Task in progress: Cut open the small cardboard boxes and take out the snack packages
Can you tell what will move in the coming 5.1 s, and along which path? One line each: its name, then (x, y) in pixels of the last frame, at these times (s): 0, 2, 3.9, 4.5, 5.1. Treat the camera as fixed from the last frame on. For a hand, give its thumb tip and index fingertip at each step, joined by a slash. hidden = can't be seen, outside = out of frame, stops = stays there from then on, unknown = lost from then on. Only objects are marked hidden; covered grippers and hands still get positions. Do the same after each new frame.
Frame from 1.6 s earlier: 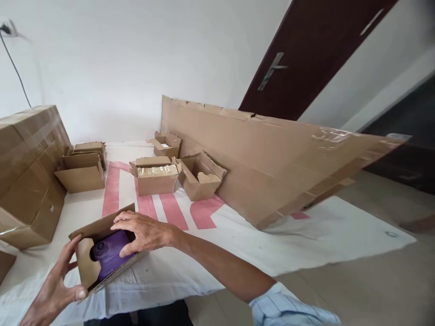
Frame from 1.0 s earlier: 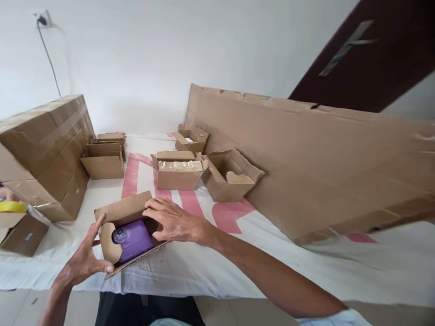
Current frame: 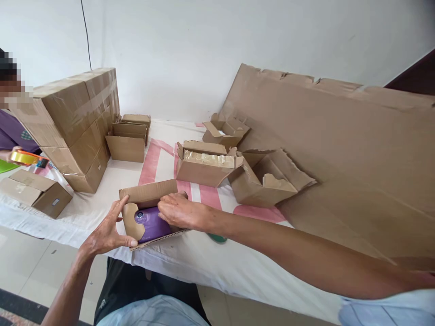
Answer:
purple package: (152, 224) hidden (149, 173) (143, 152) (142, 153)
left hand: (138, 243)/(130, 194) (136, 235)/(131, 199) (137, 186)/(128, 166) (134, 162)/(127, 150) (135, 162)/(129, 154)

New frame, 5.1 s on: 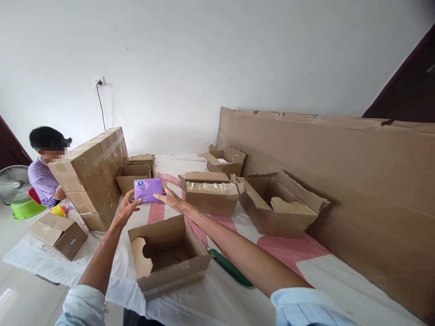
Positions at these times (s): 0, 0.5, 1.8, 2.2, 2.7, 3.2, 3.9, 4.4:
purple package: (148, 190) (148, 186) (139, 206) (140, 194) hidden hidden (144, 177) (153, 176)
left hand: (143, 198)/(139, 191) (144, 193)/(139, 187) (138, 210)/(133, 202) (139, 200)/(134, 192) unknown
right hand: (151, 197)/(152, 180) (150, 192)/(151, 175) (223, 256)/(219, 248) (229, 270)/(225, 256) (228, 267)/(226, 254) (230, 270)/(226, 255) stops

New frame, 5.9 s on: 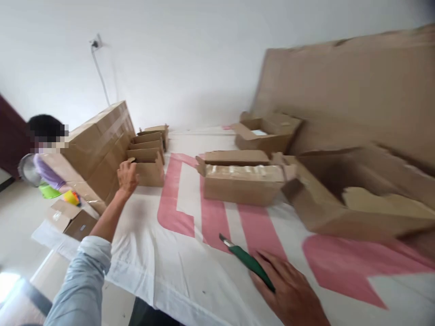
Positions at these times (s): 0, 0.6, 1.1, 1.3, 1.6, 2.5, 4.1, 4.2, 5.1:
small cardboard box: (145, 168) (143, 162) (142, 159) (142, 158) (141, 163) (139, 174) stops
green utility knife: (249, 263) (249, 263) (249, 263) (249, 263) (249, 263) (249, 263) (249, 263) (249, 263) (241, 257)
small cardboard box: (71, 220) (71, 220) (71, 220) (71, 220) (71, 220) (71, 220) (100, 251) (103, 253) (150, 272)
left hand: (136, 176)/(136, 167) (152, 174)/(144, 177) (151, 168)/(144, 173) (151, 169)/(145, 173) unknown
right hand: (252, 271)/(249, 255) (255, 261)/(246, 244) stops

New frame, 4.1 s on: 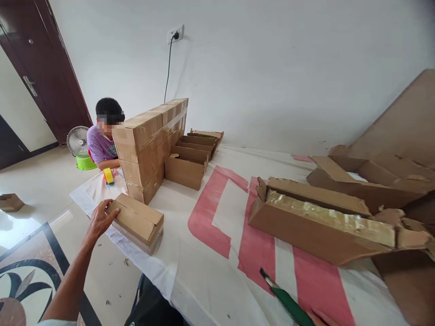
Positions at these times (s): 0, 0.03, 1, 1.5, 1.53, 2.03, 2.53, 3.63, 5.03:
green utility knife: (290, 302) (290, 302) (287, 294) (284, 288) (280, 284) (276, 272) (230, 253) (222, 246) (299, 288)
small cardboard box: (137, 222) (140, 225) (201, 260) (206, 257) (207, 257) (206, 255) (205, 256) (204, 258) (230, 260)
left hand: (118, 209)/(116, 202) (121, 212)/(118, 205) (163, 248)/(162, 247) (168, 246)/(167, 245) (168, 245)/(167, 245) (174, 255)/(169, 244) (175, 258)/(170, 243) (182, 274)/(183, 242) (185, 259)/(182, 271)

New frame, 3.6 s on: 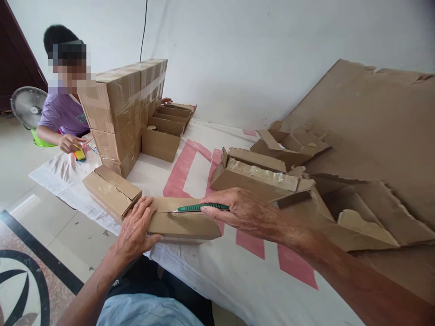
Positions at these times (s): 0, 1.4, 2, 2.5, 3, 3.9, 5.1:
green utility knife: (201, 207) (245, 228) (287, 249) stops
white snack package: hidden (186, 226) (186, 226) (186, 226) (186, 226) (177, 216) (200, 217)
left hand: (159, 236)/(160, 210) (165, 225)/(161, 235) (164, 231)/(167, 199) (173, 228)/(172, 221) (170, 239)/(172, 201) (169, 236)/(167, 194) (167, 226)/(162, 189)
right hand: (202, 206)/(198, 212) (242, 230)/(233, 220) (222, 252)/(213, 252) (199, 234)/(195, 235) (208, 235)/(212, 232) (199, 214)/(194, 217) (211, 209)/(210, 217)

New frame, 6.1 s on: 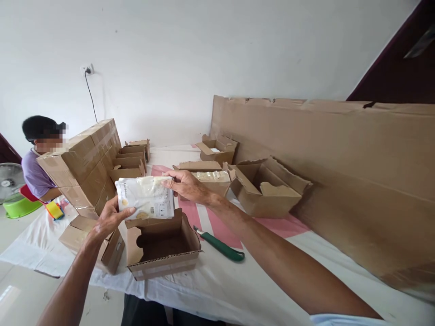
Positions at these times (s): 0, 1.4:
white snack package: (145, 197) (145, 186)
left hand: (136, 207)/(134, 201) (141, 191)/(137, 190)

